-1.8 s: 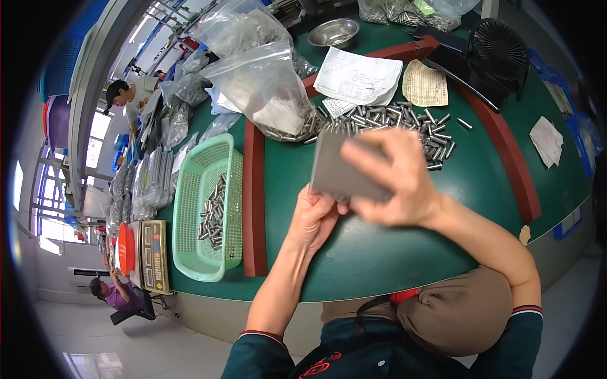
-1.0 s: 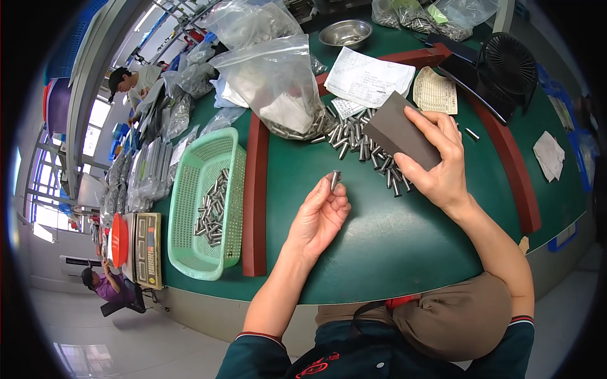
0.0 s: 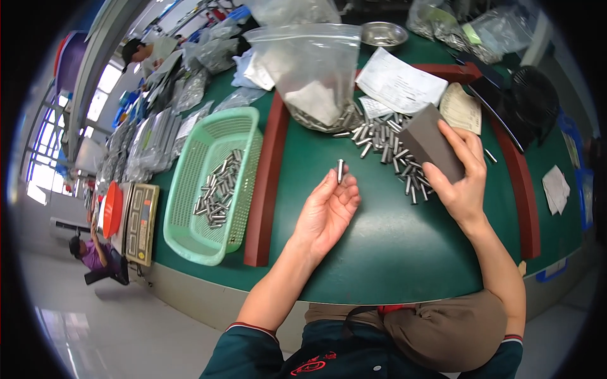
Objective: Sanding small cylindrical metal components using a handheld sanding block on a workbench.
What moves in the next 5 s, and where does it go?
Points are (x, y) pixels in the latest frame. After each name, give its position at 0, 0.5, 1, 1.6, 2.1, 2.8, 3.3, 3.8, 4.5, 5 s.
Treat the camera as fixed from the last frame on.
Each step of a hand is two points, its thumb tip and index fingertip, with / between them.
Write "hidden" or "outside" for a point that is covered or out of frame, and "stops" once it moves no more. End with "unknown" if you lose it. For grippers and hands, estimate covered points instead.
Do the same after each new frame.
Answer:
grey sanding block: (432, 144) (468, 132) (500, 126) (496, 126) (493, 125) (489, 124) (490, 124) (478, 134) (473, 134) (464, 138)
left hand: (318, 170)/(332, 167) (317, 158)/(335, 153) (373, 180)/(372, 170) (410, 184)/(409, 179) (408, 174)/(409, 171) (413, 175)/(413, 176) (414, 169)/(413, 170) (346, 152)/(355, 148) (354, 169)/(351, 157) (360, 174)/(356, 158)
right hand: (426, 169)/(438, 125) (463, 150)/(475, 113) (492, 137)/(504, 111) (490, 140)/(500, 112) unknown

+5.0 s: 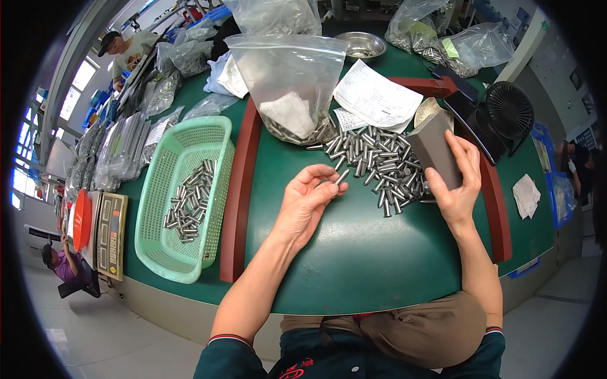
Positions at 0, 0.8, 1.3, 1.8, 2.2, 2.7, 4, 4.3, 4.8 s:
grey sanding block: (436, 152) (392, 190) (378, 217) (412, 172) (383, 208) (418, 165) (410, 170) (398, 181) (388, 193)
small cylindrical metal pin: (341, 178) (350, 192) (346, 192) (350, 193) (348, 191) (344, 195) (340, 194) (344, 192) (346, 189)
left hand: (332, 188)/(328, 171) (342, 195)/(341, 182) (341, 195)/(340, 180) (338, 192)/(338, 179) (340, 194)/(339, 178) (334, 190)/(334, 175) (331, 190)/(331, 174) stops
right hand: (425, 175)/(442, 134) (388, 227)/(379, 183) (386, 234)/(374, 191) (410, 203)/(410, 154) (391, 226)/(384, 178) (411, 192)/(420, 147) (404, 198)/(411, 151) (396, 212)/(400, 161) (387, 222)/(385, 175)

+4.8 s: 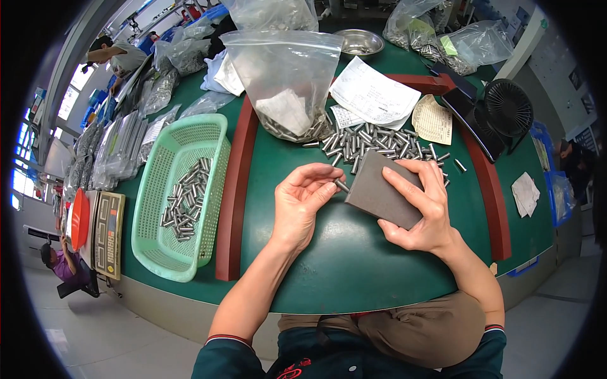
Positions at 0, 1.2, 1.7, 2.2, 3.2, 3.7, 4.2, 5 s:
grey sanding block: (385, 190) (410, 163) (409, 164) (410, 164) (410, 164) hidden hidden (383, 202)
small cylindrical metal pin: (342, 187) (342, 190) (334, 186) (337, 188) (325, 171) (323, 172) (331, 176) (343, 203)
left hand: (331, 187)/(326, 167) (329, 187)/(328, 173) (323, 185)/(324, 172) (327, 185)/(329, 175) (306, 172)/(319, 175) (311, 171)/(327, 172) (316, 175)/(333, 176) (336, 189)/(342, 200)
right hand: (384, 220)/(382, 172) (401, 191)/(415, 145) (402, 191)/(413, 146) unknown

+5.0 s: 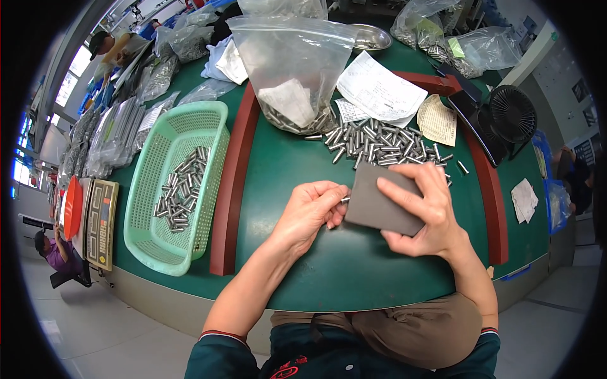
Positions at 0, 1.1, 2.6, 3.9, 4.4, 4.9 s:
grey sanding block: (386, 200) (419, 161) (365, 224) (396, 181) (364, 214) (397, 169)
small cylindrical metal pin: (344, 199) (343, 179) hidden (344, 191) (339, 187) (335, 182)
left hand: (338, 184)/(343, 196) (333, 176)/(347, 175) (347, 181)/(349, 190) (334, 181)/(342, 179) (342, 182)/(348, 172) (320, 171)/(327, 181)
right hand: (388, 235)/(374, 191) (410, 188)/(422, 143) (374, 245)/(362, 199) (390, 211)/(396, 159) (369, 233)/(367, 183) (386, 201)/(398, 153)

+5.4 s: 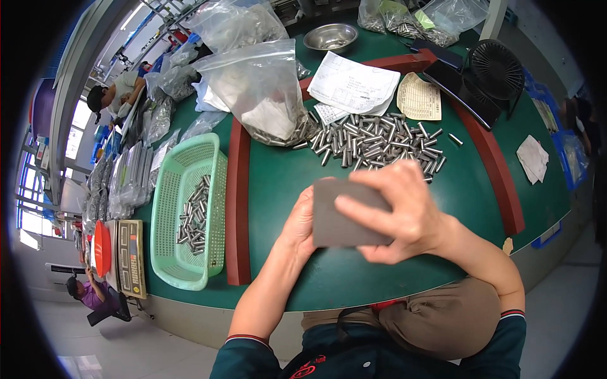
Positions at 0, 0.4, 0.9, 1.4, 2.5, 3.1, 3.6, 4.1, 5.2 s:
grey sanding block: (354, 213) (346, 218) (377, 160) (360, 194) (367, 158) (364, 168) (380, 153) (381, 151) (349, 212)
small cylindrical metal pin: (324, 186) (326, 188) (328, 191) hidden (328, 197) (333, 195) (332, 192) (329, 190) hidden
left hand: (326, 178)/(334, 182) (328, 186)/(336, 183) (316, 177)/(325, 189) (328, 177)/(339, 183) (313, 187)/(329, 188) (318, 190)/(328, 192) (322, 178)/(325, 198) (317, 177)/(324, 193) (319, 177)/(325, 174)
right hand: (370, 231)/(347, 187) (363, 234)/(336, 196) (379, 194)/(369, 143) (370, 220)/(352, 174) (369, 203)/(357, 153) (366, 207)/(350, 160) (380, 182)/(377, 132) (379, 182)/(376, 132) (364, 231)/(344, 185)

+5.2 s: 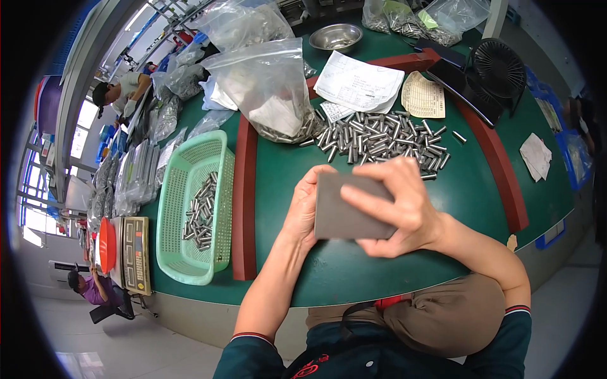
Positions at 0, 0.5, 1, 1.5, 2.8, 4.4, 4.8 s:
grey sanding block: (356, 207) (363, 194) (365, 177) (394, 143) (358, 206) (371, 166) (385, 149)
small cylindrical metal pin: hidden hidden hidden (322, 182) hidden hidden (340, 188)
left hand: (326, 173)/(331, 170) (324, 173)/(331, 173) (321, 180)/(328, 178) (309, 178)/(318, 181) (334, 183)/(334, 178) (330, 188)/(326, 182) (332, 189)/(327, 184)
right hand: (370, 226)/(351, 180) (375, 215)/(362, 166) (374, 209)/(361, 162) (390, 170)/(392, 121) (372, 228)/(348, 185) (373, 198)/(367, 147) (380, 191)/(376, 138)

